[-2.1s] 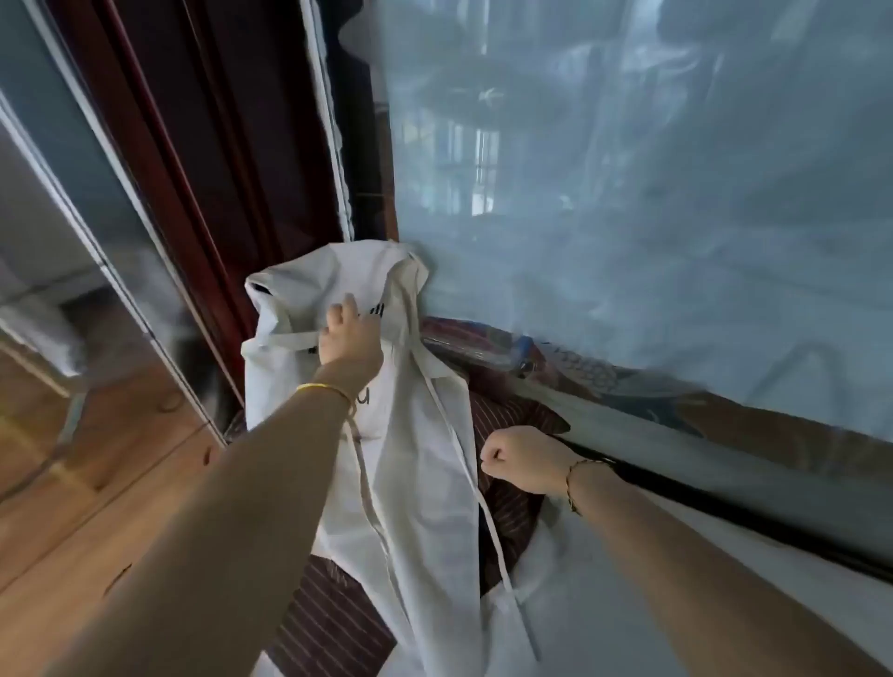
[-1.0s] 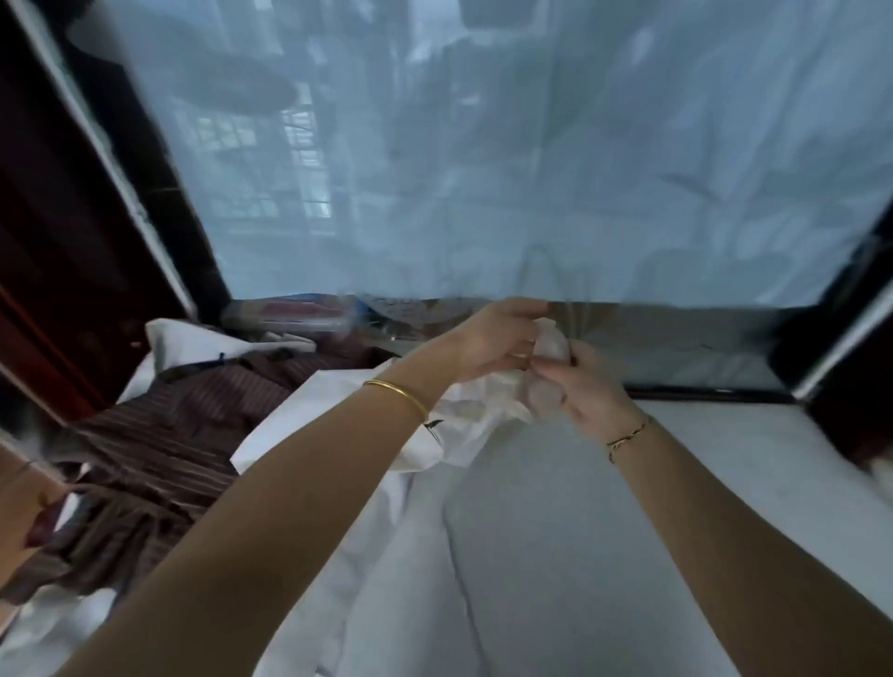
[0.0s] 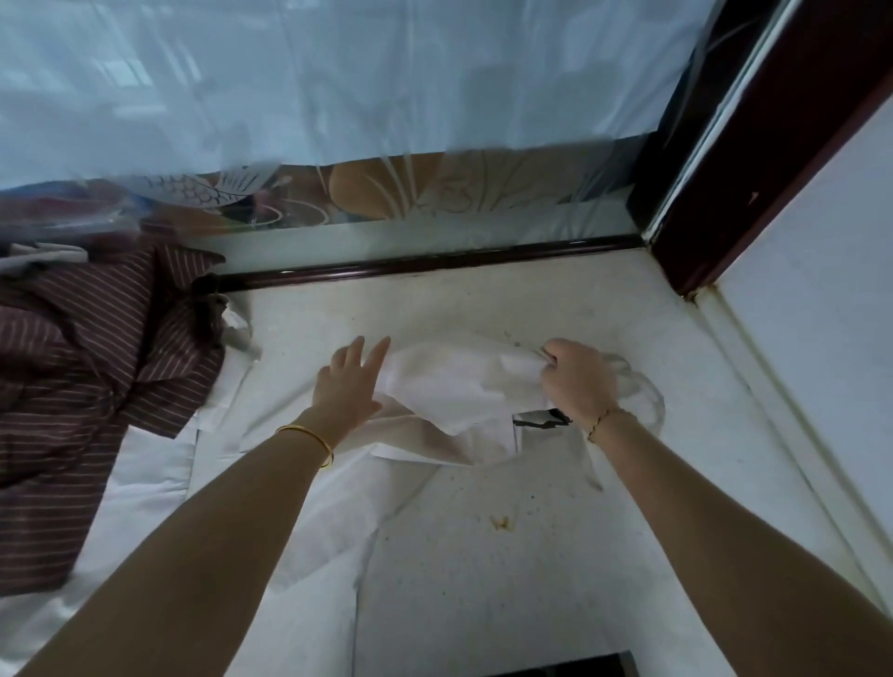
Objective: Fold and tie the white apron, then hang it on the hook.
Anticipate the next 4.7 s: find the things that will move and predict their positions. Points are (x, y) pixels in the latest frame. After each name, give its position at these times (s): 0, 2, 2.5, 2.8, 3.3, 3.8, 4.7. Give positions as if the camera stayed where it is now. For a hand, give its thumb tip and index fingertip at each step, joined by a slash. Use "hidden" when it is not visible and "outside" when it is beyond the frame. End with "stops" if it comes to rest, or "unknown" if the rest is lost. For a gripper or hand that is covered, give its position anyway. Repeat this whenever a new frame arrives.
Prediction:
white printed apron: (426, 412) (419, 121) (453, 298) (463, 352) (474, 409) (459, 413) (463, 408)
left hand: (379, 400)/(381, 333) (208, 76)/outside unknown
right hand: (560, 370)/(557, 374) (774, 30)/(763, 8) unknown

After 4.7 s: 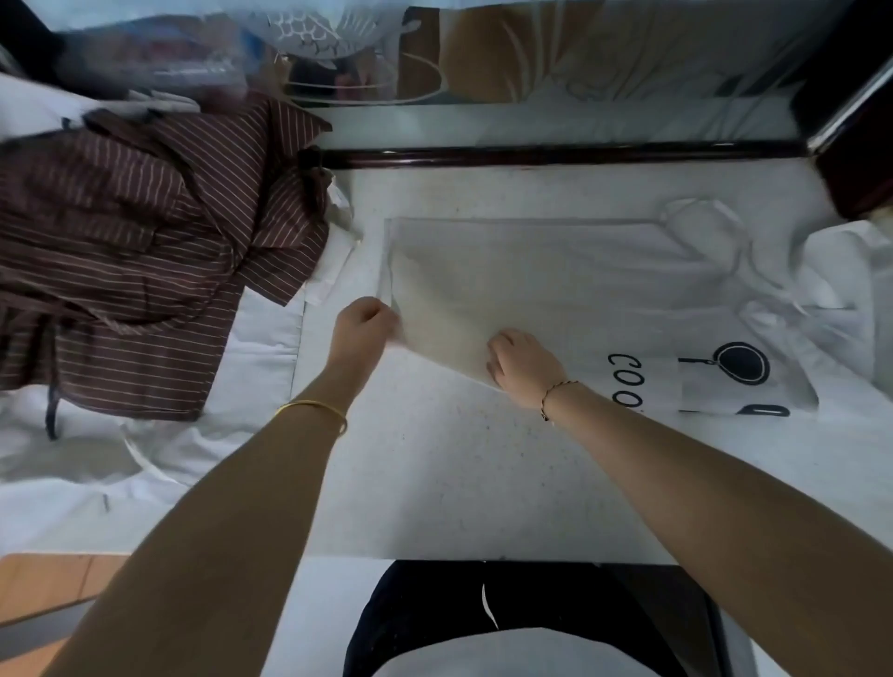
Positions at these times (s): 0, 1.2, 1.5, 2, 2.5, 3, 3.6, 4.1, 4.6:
white printed apron: (586, 307) (568, 326) (563, 319) (558, 322) (568, 343) (558, 338) (538, 315) (577, 294) (570, 287)
left hand: (389, 319)/(388, 324) (472, 238)/(467, 232) (467, 228)/(464, 226) (465, 232)/(457, 218) (455, 271)/(459, 250) (444, 251)/(447, 252) (691, 312)/(702, 294) (683, 338)/(706, 296) (698, 279)/(705, 263)
right hand: (491, 356)/(495, 346) (594, 234)/(601, 229) (586, 225)/(594, 222) (579, 238)/(586, 226) (577, 256)/(597, 242) (590, 248)/(602, 247) (872, 347)/(859, 324) outside (756, 274)/(765, 263)

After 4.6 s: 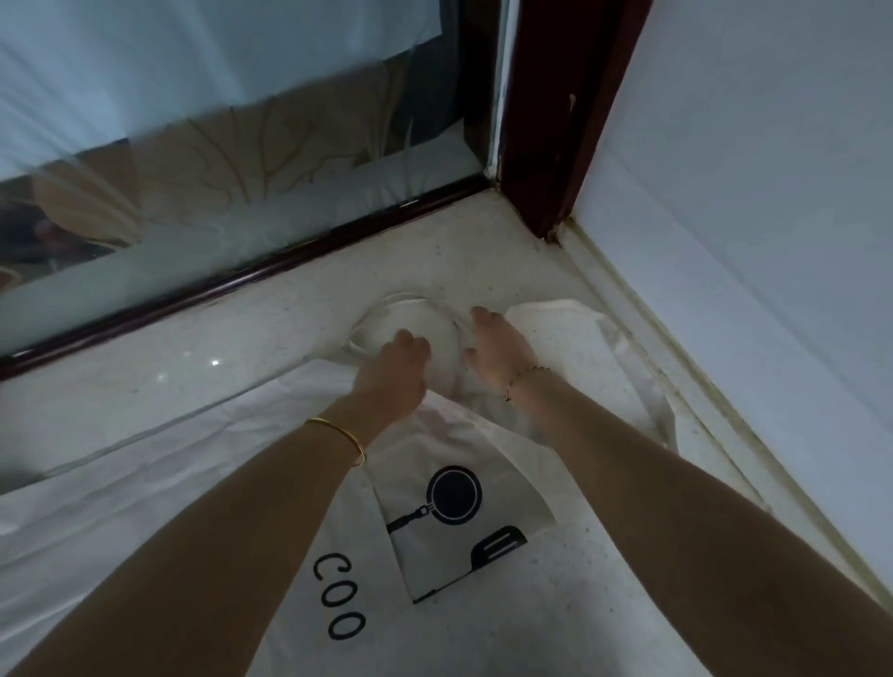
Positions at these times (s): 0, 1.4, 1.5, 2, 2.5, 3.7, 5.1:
white printed apron: (272, 454) (293, 466) (293, 469) (296, 525) (297, 531) (324, 496) (327, 425)
left hand: (417, 371)/(422, 348) (474, 432)/(482, 404) (470, 434)/(492, 391) (475, 459)/(448, 416) (487, 480)/(460, 428) (520, 403)/(509, 392) (589, 316)/(592, 313)
right hand: (467, 346)/(474, 326) (604, 485)/(626, 485) (614, 421)/(624, 432) (606, 448)/(620, 463) (633, 397)/(630, 409) (621, 415)/(607, 424) (625, 377)/(627, 374)

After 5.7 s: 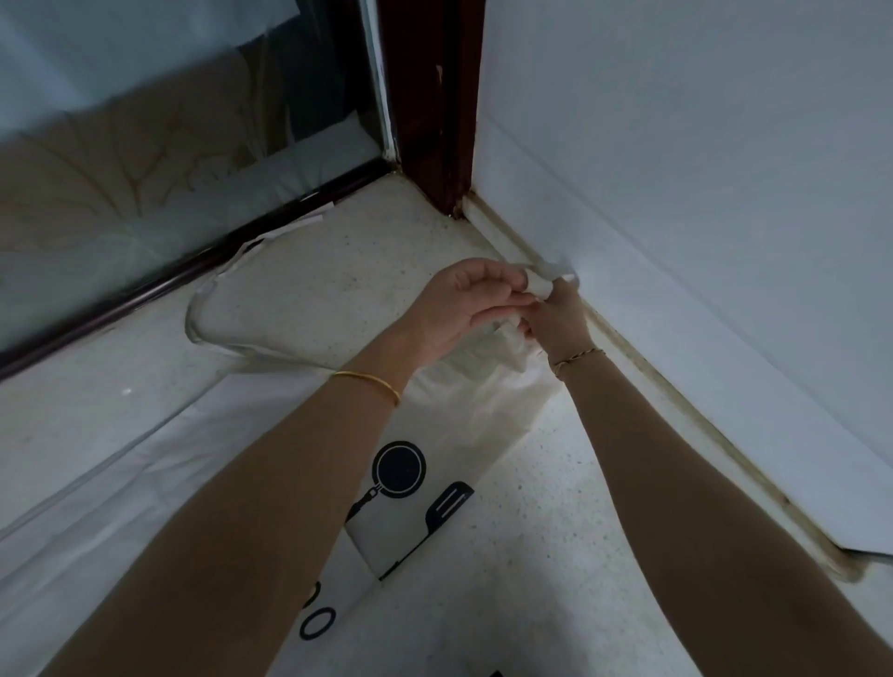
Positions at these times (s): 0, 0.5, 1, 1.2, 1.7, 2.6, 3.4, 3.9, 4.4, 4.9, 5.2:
white printed apron: (223, 447) (249, 485) (283, 522) (277, 513) (257, 509) (244, 522) (234, 525) (215, 517) (226, 526) (221, 537) (235, 548)
left hand: (509, 290)/(522, 279) (459, 406)/(477, 367) (284, 393)/(288, 380) (271, 400)/(257, 378) (268, 407)/(288, 358) (85, 459)/(79, 454) (32, 477)/(39, 459) (341, 494)/(335, 459) (323, 601)/(302, 550) (269, 629)/(264, 588) (167, 659)/(195, 621)
right hand: (511, 292)/(515, 287) (549, 244)/(555, 253) (437, 437)/(426, 418) (394, 434)/(389, 406) (347, 433)/(333, 442) (240, 366)/(232, 377) (259, 404)/(235, 405) (377, 430)/(351, 414) (377, 541)/(369, 516) (413, 543)/(380, 516) (387, 486)/(393, 498)

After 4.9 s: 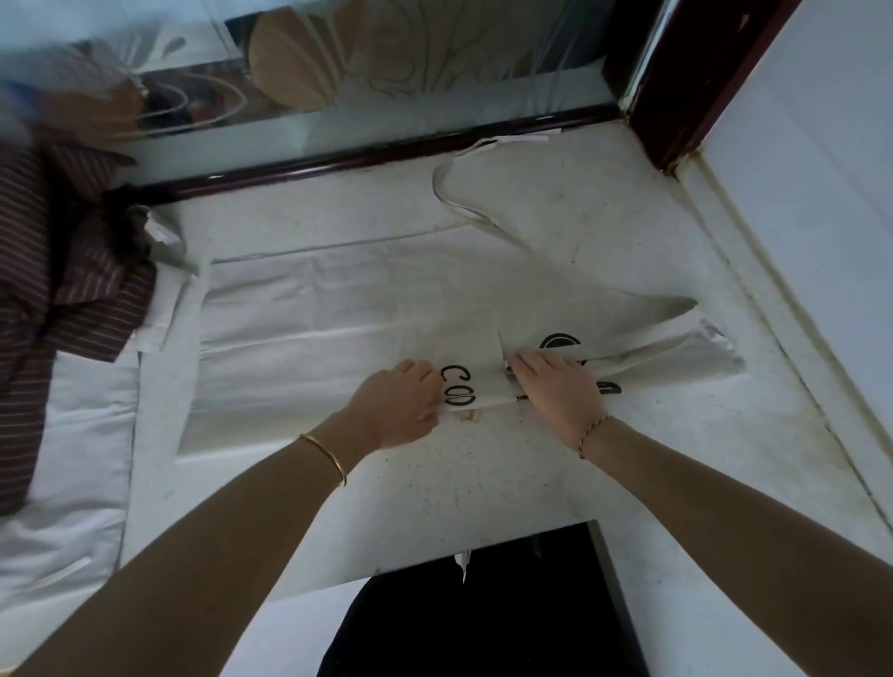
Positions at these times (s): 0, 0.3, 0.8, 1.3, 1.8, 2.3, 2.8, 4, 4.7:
white printed apron: (419, 335) (428, 345) (429, 345) (427, 329) (419, 325) (422, 307) (429, 293) (435, 319) (447, 249)
left hand: (436, 408)/(437, 383) (367, 393)/(380, 385) (332, 327)/(331, 323) (326, 305)/(316, 301) (295, 297)/(299, 280) (529, 281)/(534, 228) (525, 281)/(526, 249) (365, 315)/(360, 285) (305, 247)/(312, 245)
right hand: (549, 409)/(530, 377) (553, 350)/(551, 363) (537, 273)/(533, 280) (513, 259)/(516, 254) (516, 264)/(514, 257) (625, 280)/(640, 268) (703, 251)/(706, 260) (480, 259)/(465, 251) (546, 220)/(528, 212)

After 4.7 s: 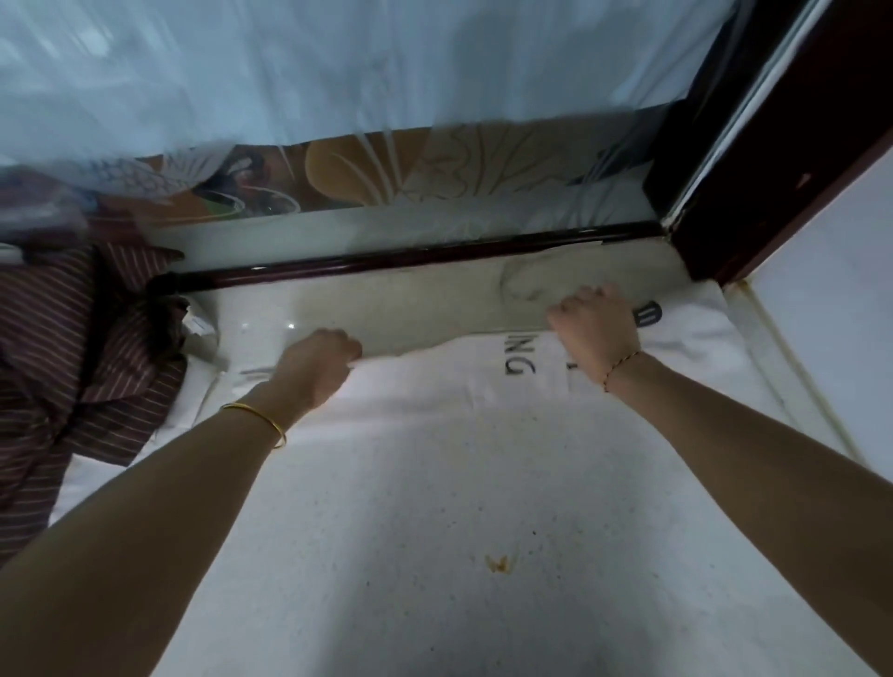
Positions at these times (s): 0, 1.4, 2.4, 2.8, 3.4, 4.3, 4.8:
white printed apron: (488, 374) (487, 430) (523, 435) (522, 444) (519, 439) (518, 432) (464, 461)
left hand: (342, 360)/(348, 355) (541, 470)/(541, 465) (627, 441)/(620, 449) (619, 602)/(636, 592) (592, 507)/(606, 500) (614, 461)/(607, 402) (431, 384)/(473, 402)
right hand: (595, 354)/(576, 346) (593, 415)/(590, 422) (661, 456)/(646, 433) (660, 448)/(641, 452) (672, 444)/(660, 434) (691, 394)/(695, 410) (544, 488)/(538, 442)

